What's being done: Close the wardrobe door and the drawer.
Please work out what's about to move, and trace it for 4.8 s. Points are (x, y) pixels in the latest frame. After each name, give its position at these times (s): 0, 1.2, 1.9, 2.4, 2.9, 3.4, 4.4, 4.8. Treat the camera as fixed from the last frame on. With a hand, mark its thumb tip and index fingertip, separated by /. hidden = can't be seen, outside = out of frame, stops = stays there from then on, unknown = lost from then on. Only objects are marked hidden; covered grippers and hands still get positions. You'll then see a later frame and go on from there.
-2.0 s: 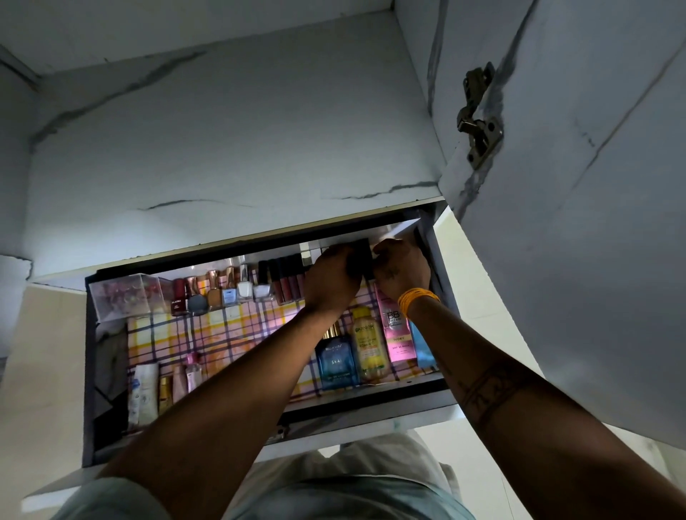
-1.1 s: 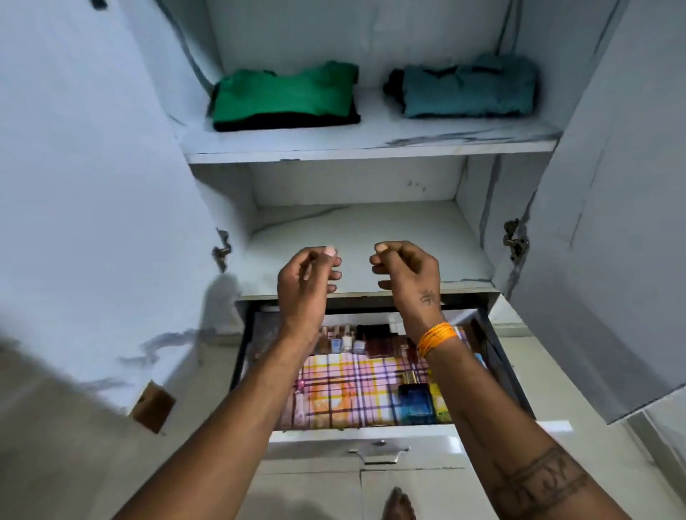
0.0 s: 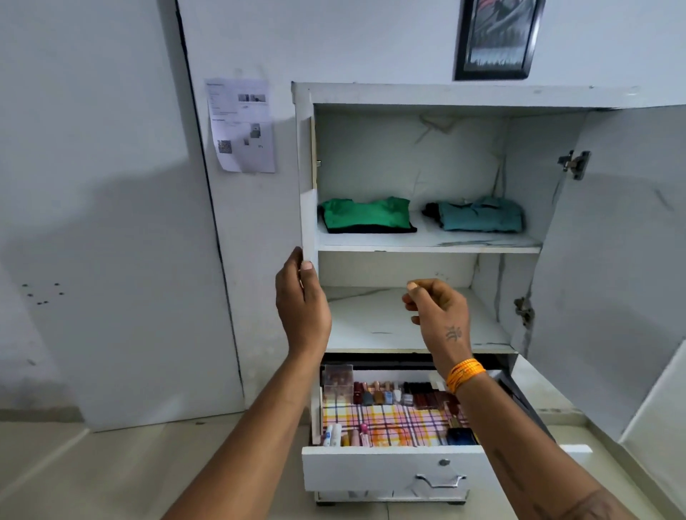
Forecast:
white marble-patterned wardrobe door: (310, 252) (352, 230) (350, 227) (348, 225) (353, 276) stops
white marble-patterned wardrobe door: (611, 257) (637, 252) (525, 229) (495, 225) (481, 275) stops
white drawer with plaid lining: (413, 429) (413, 429) (413, 429) (413, 429) (413, 429) (413, 429) (417, 388) (414, 378)
left hand: (302, 266)/(300, 251) (426, 240)/(430, 233) (431, 234)/(431, 231) (423, 229)/(423, 225) (425, 263)/(423, 256) (417, 430)/(419, 419) (393, 396)/(397, 389) (391, 379)/(392, 374)
right hand: (416, 286)/(409, 290) (684, 263)/outside (504, 245)/(506, 238) (453, 230)/(449, 228) (459, 264)/(459, 262) (475, 432)/(478, 430) (453, 391)/(451, 389) (444, 372)/(449, 370)

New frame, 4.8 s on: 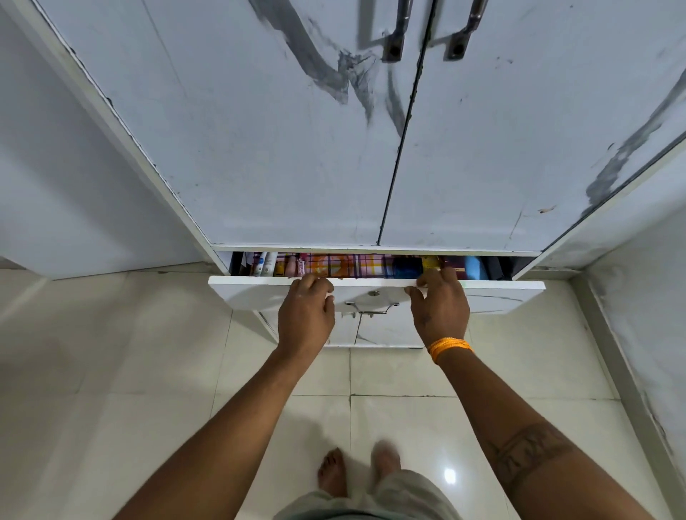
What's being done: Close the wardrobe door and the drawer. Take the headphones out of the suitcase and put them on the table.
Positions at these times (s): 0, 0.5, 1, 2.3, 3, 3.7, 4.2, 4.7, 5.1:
white drawer with plaid lining: (372, 281) (375, 279) (378, 266) hidden hidden hidden hidden hidden hidden
left hand: (328, 301)/(330, 293) (342, 288)/(297, 286) (343, 260)/(300, 265) unknown
right hand: (412, 290)/(420, 289) (420, 290)/(442, 291) (417, 261)/(438, 273) outside unknown

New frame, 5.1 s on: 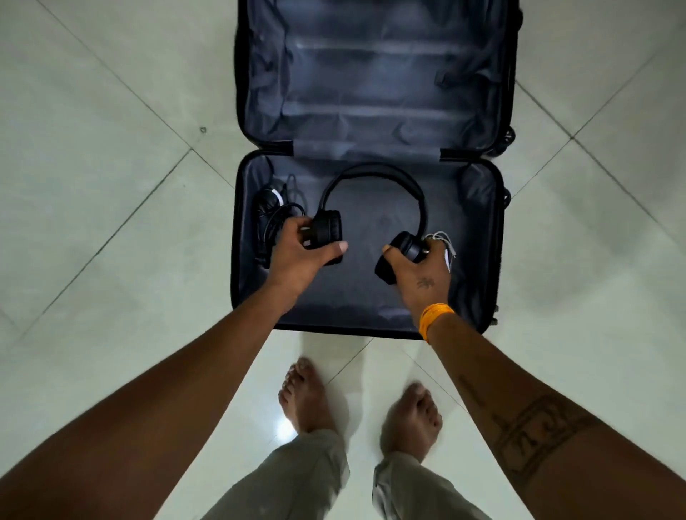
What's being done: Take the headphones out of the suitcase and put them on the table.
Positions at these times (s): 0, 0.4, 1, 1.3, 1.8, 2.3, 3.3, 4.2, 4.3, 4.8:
black headphones: (370, 220) (296, 221) hidden hidden hidden hidden hidden hidden hidden hidden
left hand: (338, 245)/(314, 224) (180, 343)/(160, 276) unknown
right hand: (386, 245)/(409, 245) (394, 325)/(428, 259) unknown

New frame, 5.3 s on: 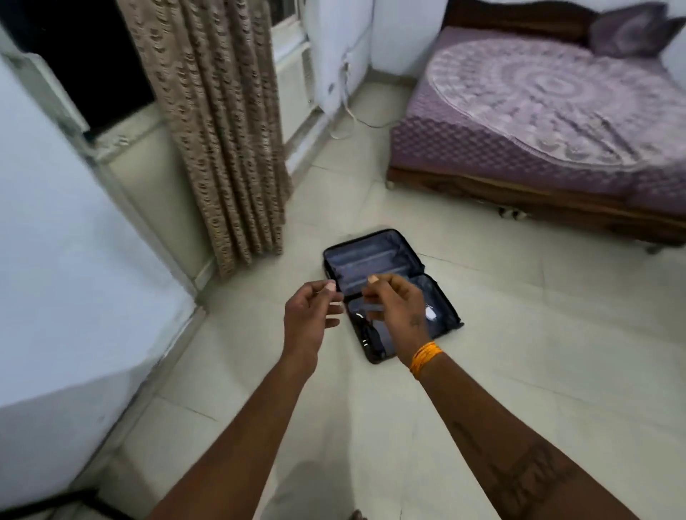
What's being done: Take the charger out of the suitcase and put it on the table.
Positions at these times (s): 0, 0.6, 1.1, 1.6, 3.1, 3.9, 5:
black laptop charger with cable: (368, 335) (368, 335) (368, 335) (369, 322) (388, 322) (382, 277) (318, 505)
white phone charger with cable: (431, 313) (431, 313) (431, 313) (431, 313) (424, 315) (412, 272) (295, 379)
left hand: (330, 288)/(334, 289) (405, 244)/(405, 250) (397, 256)/(396, 259) (384, 316)/(363, 319) (397, 315)/(388, 318) (391, 266)/(381, 272) (326, 463)/(299, 501)
right hand: (371, 282)/(368, 292) (444, 249)/(441, 254) (441, 246)/(440, 249) (425, 299)/(427, 299) (416, 312)/(427, 314) (412, 270)/(410, 270) (306, 367)/(290, 375)

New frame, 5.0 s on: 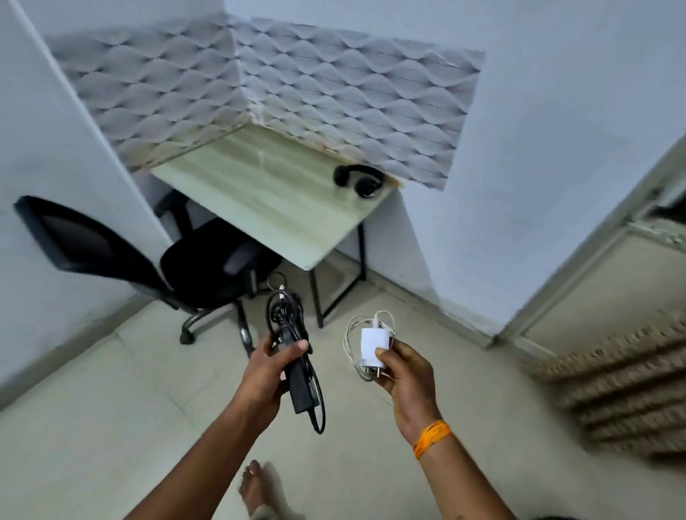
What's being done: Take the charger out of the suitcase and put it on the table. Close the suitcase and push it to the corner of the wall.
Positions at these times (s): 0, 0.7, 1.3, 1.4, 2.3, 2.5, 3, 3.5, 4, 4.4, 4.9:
black laptop charger with cable: (293, 348) (143, 227) (173, 170) (178, 164) (197, 149) (196, 149) (186, 155) stops
white phone charger with cable: (372, 346) (208, 215) (211, 161) (212, 157) (225, 152) (226, 151) (241, 136) (249, 128) stops
left hand: (310, 350)/(299, 336) (151, 219)/(145, 215) (182, 166)/(170, 165) (186, 162)/(173, 160) (191, 156)/(187, 143) (189, 160)/(186, 142) (225, 164)/(223, 156) (224, 157)/(224, 152) (225, 155)/(224, 153) (223, 129)/(224, 127) (258, 127)/(264, 129)
right hand: (379, 357)/(376, 343) (212, 218)/(219, 213) (214, 163)/(218, 162) (214, 160)/(218, 160) (228, 154)/(230, 153) (229, 153)/(231, 151) (242, 136)/(248, 136) (249, 128)/(253, 130) (252, 125)/(254, 132) (243, 128)/(242, 134) (286, 142)/(285, 148)

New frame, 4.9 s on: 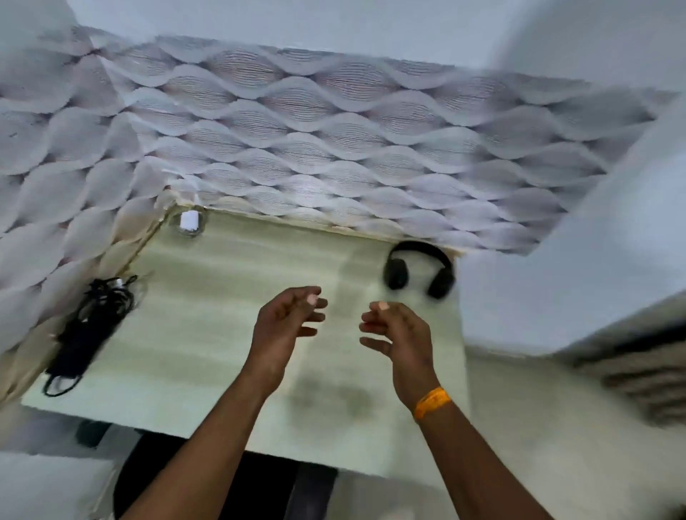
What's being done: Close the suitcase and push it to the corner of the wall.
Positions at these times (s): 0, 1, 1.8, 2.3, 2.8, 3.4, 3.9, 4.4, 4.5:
left hand: (323, 302)/(329, 296) outside outside outside outside outside outside outside outside
right hand: (391, 313)/(382, 318) outside outside outside outside outside outside outside outside

